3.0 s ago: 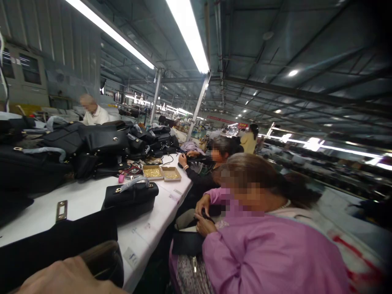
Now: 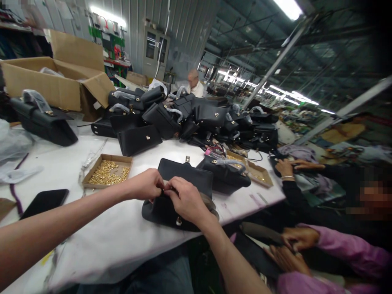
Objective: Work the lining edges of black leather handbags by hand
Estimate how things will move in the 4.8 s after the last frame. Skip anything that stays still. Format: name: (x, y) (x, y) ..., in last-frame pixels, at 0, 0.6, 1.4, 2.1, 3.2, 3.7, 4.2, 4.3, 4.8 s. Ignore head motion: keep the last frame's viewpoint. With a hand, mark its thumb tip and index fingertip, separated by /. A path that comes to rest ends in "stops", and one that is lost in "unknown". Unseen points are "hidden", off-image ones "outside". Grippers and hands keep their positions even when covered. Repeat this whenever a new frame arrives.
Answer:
black leather flap handbag with tan lining: (179, 198) (179, 199) (177, 199) (176, 198) (177, 199) (174, 198) (170, 200) stops
right hand: (169, 191)/(169, 193) (168, 194)/(167, 197) (173, 190)/(172, 191) (170, 190)/(164, 188) (172, 190)/(164, 191) (165, 194)/(160, 195) (161, 193)/(157, 196) stops

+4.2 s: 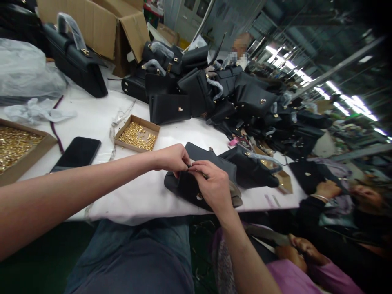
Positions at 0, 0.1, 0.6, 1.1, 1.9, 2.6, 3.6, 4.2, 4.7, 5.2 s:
left hand: (185, 170)/(191, 174) (184, 171)/(190, 174) (184, 174)/(188, 174) (182, 173)/(189, 176) (182, 171)/(186, 164) (177, 190)/(185, 175) (173, 197)/(181, 182) (179, 193)/(182, 175) (181, 189)/(186, 175) (177, 189)/(185, 178)
right hand: (193, 169)/(188, 171) (192, 169)/(188, 171) (192, 171)/(187, 171) (192, 171)/(188, 172) (190, 174)/(188, 170) (188, 176)/(188, 173) (190, 180)/(188, 176) (193, 176)/(188, 170) (193, 174)/(189, 173) (191, 178)/(191, 171)

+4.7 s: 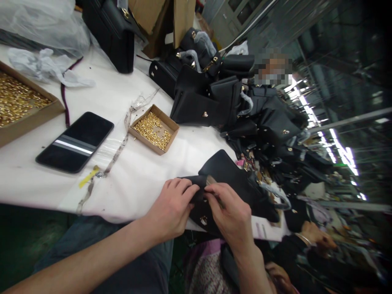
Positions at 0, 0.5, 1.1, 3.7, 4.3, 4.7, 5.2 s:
black leather flap handbag with tan lining: (213, 199) (217, 200) (216, 199) hidden (223, 211) (235, 222) (233, 212)
right hand: (210, 194)/(206, 192) (206, 197)/(207, 189) (204, 204)/(208, 198) unknown

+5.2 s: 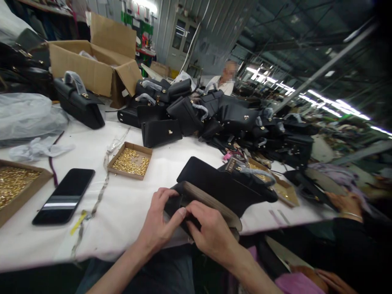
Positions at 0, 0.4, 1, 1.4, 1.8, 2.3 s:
left hand: (182, 209)/(179, 197) (179, 210)/(179, 198) (178, 213)/(178, 199) (177, 213)/(178, 200) (178, 215)/(178, 199) (175, 217)/(176, 199)
right hand: (189, 218)/(187, 220) (191, 207)/(184, 209) (191, 207)/(181, 206) (192, 205)/(182, 205) (190, 204)/(182, 203) (187, 204)/(182, 203)

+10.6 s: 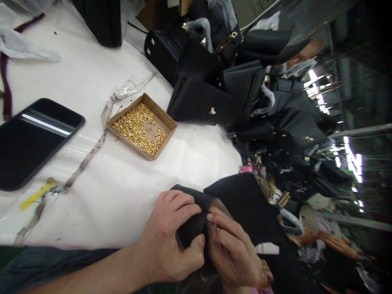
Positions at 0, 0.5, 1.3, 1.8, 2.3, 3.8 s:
black leather flap handbag with tan lining: (220, 220) (219, 221) (220, 221) (216, 221) (216, 219) (226, 226)
left hand: (197, 238)/(205, 215) (196, 237)/(206, 216) (196, 236)/(205, 218) (194, 239)/(203, 214) (196, 241)/(205, 217) (199, 218)/(207, 217)
right hand: (212, 226)/(210, 235) (208, 232)/(204, 237) (211, 229)/(205, 233) (208, 231)/(204, 237) (210, 223)/(208, 231) (217, 227)/(215, 228)

